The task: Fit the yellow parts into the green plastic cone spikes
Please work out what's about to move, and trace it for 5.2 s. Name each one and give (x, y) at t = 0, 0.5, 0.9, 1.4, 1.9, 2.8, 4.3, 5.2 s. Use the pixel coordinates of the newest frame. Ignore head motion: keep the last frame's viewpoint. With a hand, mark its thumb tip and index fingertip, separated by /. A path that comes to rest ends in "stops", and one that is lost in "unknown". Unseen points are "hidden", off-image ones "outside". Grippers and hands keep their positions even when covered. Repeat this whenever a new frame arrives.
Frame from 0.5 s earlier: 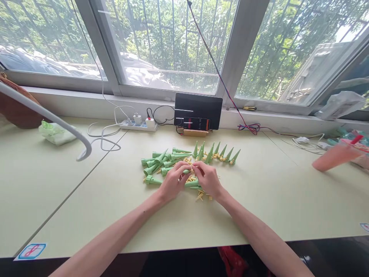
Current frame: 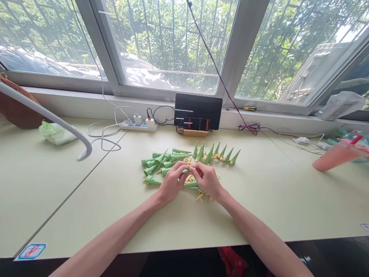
green plastic cone spike: (186, 171) (186, 170) (186, 171) (182, 166) (181, 165) (182, 164) (183, 166) (184, 168)
left hand: (188, 172)/(192, 171) (188, 172)/(192, 170) (189, 172)/(193, 170) (187, 168)/(188, 166) (187, 168)/(187, 164) (188, 169)/(188, 163) (188, 170)/(188, 165) (188, 173)/(189, 167)
right hand: (192, 169)/(191, 173) (192, 169)/(195, 177) (193, 168)/(196, 178) (192, 171)/(187, 164) (193, 171)/(187, 165) (194, 169)/(186, 166) (193, 169)/(187, 169) (192, 170)/(187, 170)

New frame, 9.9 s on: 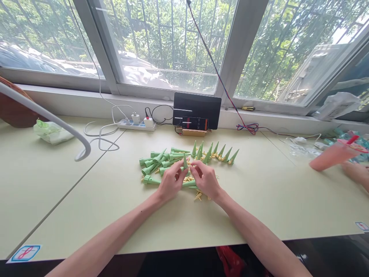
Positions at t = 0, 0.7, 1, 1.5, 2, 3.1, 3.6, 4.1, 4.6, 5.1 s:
green plastic cone spike: (185, 163) (183, 160) (184, 160) (184, 160) (182, 159) (182, 163) (184, 167) stops
left hand: (188, 170)/(190, 162) (185, 166)/(186, 160) (185, 167)/(185, 159) (185, 167)/(185, 161) (184, 166)/(184, 160) (186, 170)/(186, 168) stops
right hand: (192, 168)/(189, 168) (193, 171)/(187, 168) (190, 171)/(188, 173) (190, 170)/(188, 173) (192, 170)/(190, 174) (193, 170)/(197, 177) (193, 169)/(195, 175) (193, 169)/(194, 175) (192, 169)/(192, 175) (192, 168)/(188, 164)

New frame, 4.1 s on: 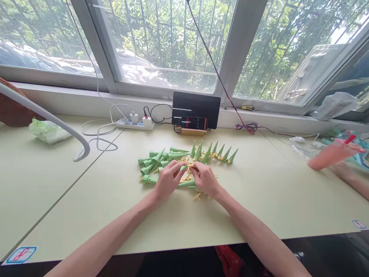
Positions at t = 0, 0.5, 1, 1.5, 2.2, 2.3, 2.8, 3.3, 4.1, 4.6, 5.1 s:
right hand: (192, 169)/(193, 175) (191, 169)/(191, 174) (191, 168)/(187, 164) (191, 168)/(187, 165) (191, 168)/(188, 164) (191, 167)/(190, 163) (191, 168)/(189, 168) (189, 170)/(187, 172) (190, 172)/(192, 177) (189, 171)/(190, 175) (191, 170)/(187, 163)

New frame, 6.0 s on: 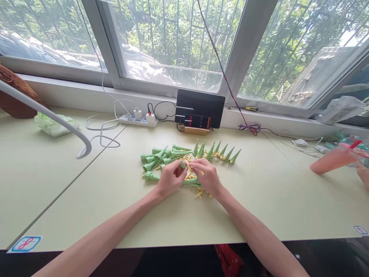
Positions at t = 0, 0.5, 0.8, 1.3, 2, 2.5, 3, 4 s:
right hand: (193, 168)/(186, 167) (192, 169)/(188, 172) (191, 168)/(189, 171) (192, 169)/(191, 166) (194, 168)/(192, 165) (194, 167)/(192, 165) (194, 167)/(191, 167) (193, 166)/(192, 172)

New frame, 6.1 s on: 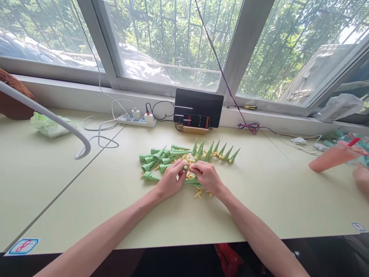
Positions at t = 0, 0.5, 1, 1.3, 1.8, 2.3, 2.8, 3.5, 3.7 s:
green plastic cone spike: (186, 168) (187, 167) (188, 160) stops
right hand: (191, 168)/(191, 174) (191, 166)/(192, 173) (192, 163)/(194, 171) (191, 164)/(193, 172) (191, 168)/(193, 176) (192, 168)/(197, 178) (192, 168)/(200, 176) stops

